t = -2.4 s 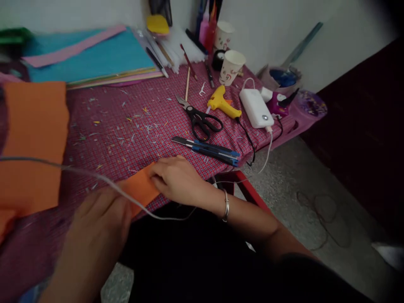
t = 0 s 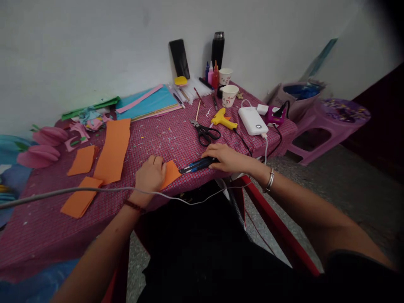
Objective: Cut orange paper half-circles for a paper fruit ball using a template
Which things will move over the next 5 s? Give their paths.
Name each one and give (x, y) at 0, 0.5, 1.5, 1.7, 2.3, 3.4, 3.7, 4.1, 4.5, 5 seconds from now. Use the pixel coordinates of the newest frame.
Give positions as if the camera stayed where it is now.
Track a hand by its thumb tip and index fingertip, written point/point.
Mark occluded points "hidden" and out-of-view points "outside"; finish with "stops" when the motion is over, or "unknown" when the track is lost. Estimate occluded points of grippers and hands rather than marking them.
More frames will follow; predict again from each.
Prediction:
blue and black utility knife: (200, 165) (204, 169) (199, 172) (193, 174) (190, 179) (185, 191) (200, 155) (198, 156) (210, 157) (210, 157)
folded orange paper pieces: (169, 174) (170, 176) (167, 178) (166, 178) (167, 178) (167, 178) (163, 178) (165, 176) (162, 163) (159, 136)
left hand: (166, 164)/(163, 164) (169, 163)/(163, 151) (172, 167)/(174, 151) (172, 167)/(175, 152) (170, 163)/(174, 151) (170, 163)/(174, 151) (159, 160)/(161, 148) (163, 180)/(160, 158) (153, 158)/(147, 139) (155, 138)/(154, 134)
right hand: (210, 166)/(201, 160) (211, 171)/(201, 165) (205, 175)/(195, 168) (199, 176)/(190, 169) (197, 183)/(188, 175) (194, 190)/(185, 182) (207, 161)/(203, 151) (207, 163)/(203, 152) (185, 157)/(180, 148) (166, 131)/(169, 137)

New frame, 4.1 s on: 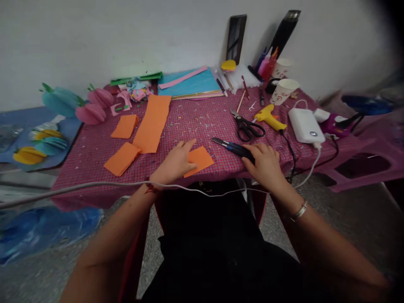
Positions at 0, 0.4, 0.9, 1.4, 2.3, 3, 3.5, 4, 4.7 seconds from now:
blue and black utility knife: (235, 149) (257, 150) stops
folded orange paper pieces: (198, 160) (200, 147) (201, 119) (198, 114) (200, 122) (198, 119) (197, 128) (200, 129) (206, 125)
left hand: (195, 164)/(195, 142) (194, 139)/(191, 119) (197, 120)/(197, 115) (193, 117)/(190, 122) (203, 126)/(201, 117) (197, 124)/(196, 117) (199, 124)/(200, 125) (195, 121)/(190, 127) (192, 132)/(191, 120)
right hand: (242, 158)/(241, 146) (226, 147)/(223, 136) (208, 115)/(210, 122) (213, 110)/(211, 105) (205, 122)/(206, 126) (205, 121)/(208, 126) (202, 124)/(203, 121) (207, 119)/(209, 123) (221, 111)/(219, 114)

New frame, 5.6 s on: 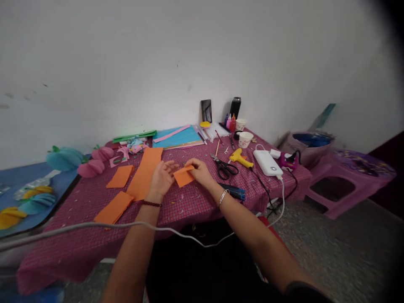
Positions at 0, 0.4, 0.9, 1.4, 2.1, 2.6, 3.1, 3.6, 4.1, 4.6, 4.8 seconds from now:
folded orange paper pieces: (184, 176) (185, 176) (187, 182) (186, 176) (210, 157) (213, 156) (196, 167) (194, 166) (192, 162) (194, 167) (192, 168)
left hand: (170, 163)/(175, 165) (182, 169)/(179, 173) (189, 179)/(187, 176) (185, 173)/(183, 176) (195, 177)/(202, 162) (197, 161)/(195, 159) (197, 164)/(196, 164) (193, 160)/(196, 161) (195, 166)/(195, 164) (124, 210)/(124, 197) (122, 217)/(118, 198)
right hand: (188, 169)/(186, 168) (193, 164)/(188, 161) (189, 170)/(186, 168) (187, 170)/(189, 173) (217, 153)/(215, 154) (216, 153)/(214, 154) (199, 160)/(199, 162) (204, 157)/(204, 159) (197, 159)/(197, 158) (197, 160)/(197, 161) (196, 163)/(196, 162)

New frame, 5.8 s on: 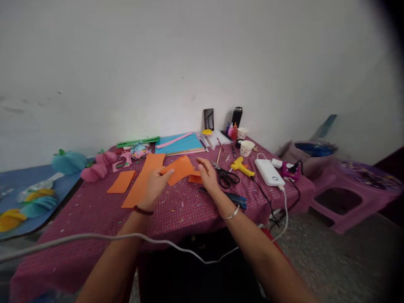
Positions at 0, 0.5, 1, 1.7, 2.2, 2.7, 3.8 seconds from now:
stack of orange paper rectangles: (179, 169) (184, 171) (191, 172) (186, 174) (189, 173) (183, 184) (183, 184)
left hand: (174, 171)/(173, 172) (181, 172)/(179, 173) (178, 171)/(178, 168) (185, 174)/(181, 176) (183, 173)/(178, 181) (182, 186)/(180, 172) (179, 183)/(180, 178)
right hand: (199, 165)/(195, 159) (191, 173)/(190, 163) (192, 172)/(191, 171) (187, 176)/(187, 177) (190, 173)/(191, 178) (207, 161)/(201, 160) (200, 179)/(194, 179)

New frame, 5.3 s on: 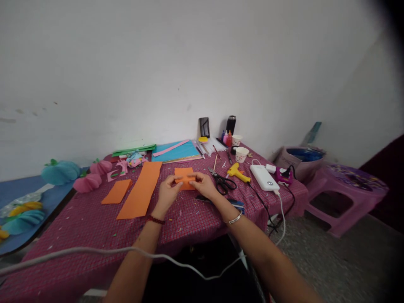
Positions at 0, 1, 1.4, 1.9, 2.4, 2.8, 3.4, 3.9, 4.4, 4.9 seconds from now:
stack of orange paper rectangles: (184, 175) (186, 183) (168, 174) (176, 180) (181, 183) hidden hidden hidden hidden hidden
left hand: (182, 182)/(182, 178) (180, 178)/(180, 182) (164, 176)/(162, 180) (177, 179)/(175, 178) (185, 183)/(183, 182) (180, 180)/(176, 179) (181, 181)/(177, 177) (185, 184)/(182, 176) (185, 191)/(179, 170) (185, 184)/(186, 185)
right hand: (190, 182)/(187, 177) (192, 177)/(193, 180) (199, 178)/(200, 176) (195, 185)/(197, 181) (189, 188)/(186, 186) (188, 189)/(186, 184) (194, 182)/(193, 181) (192, 185)/(188, 172) (193, 185)/(187, 181) (189, 188)/(189, 186)

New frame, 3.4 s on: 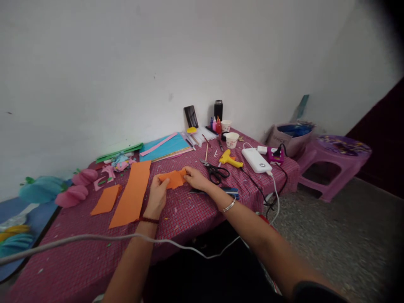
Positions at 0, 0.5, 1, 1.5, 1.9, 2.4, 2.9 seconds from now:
folded orange paper pieces: (175, 178) (176, 178) (179, 181) (180, 181) (180, 185) (177, 177) (181, 188)
left hand: (171, 179)/(167, 176) (176, 182)/(171, 174) (178, 188)/(169, 168) (175, 182)/(177, 183) (177, 184)/(179, 185) (173, 181)/(171, 177) (176, 181)/(175, 190)
right hand: (185, 178)/(184, 178) (183, 181)/(177, 169) (185, 181)/(179, 178) (180, 185)/(180, 183) (180, 190)/(181, 191) (180, 177)/(182, 180) (179, 181)/(184, 185)

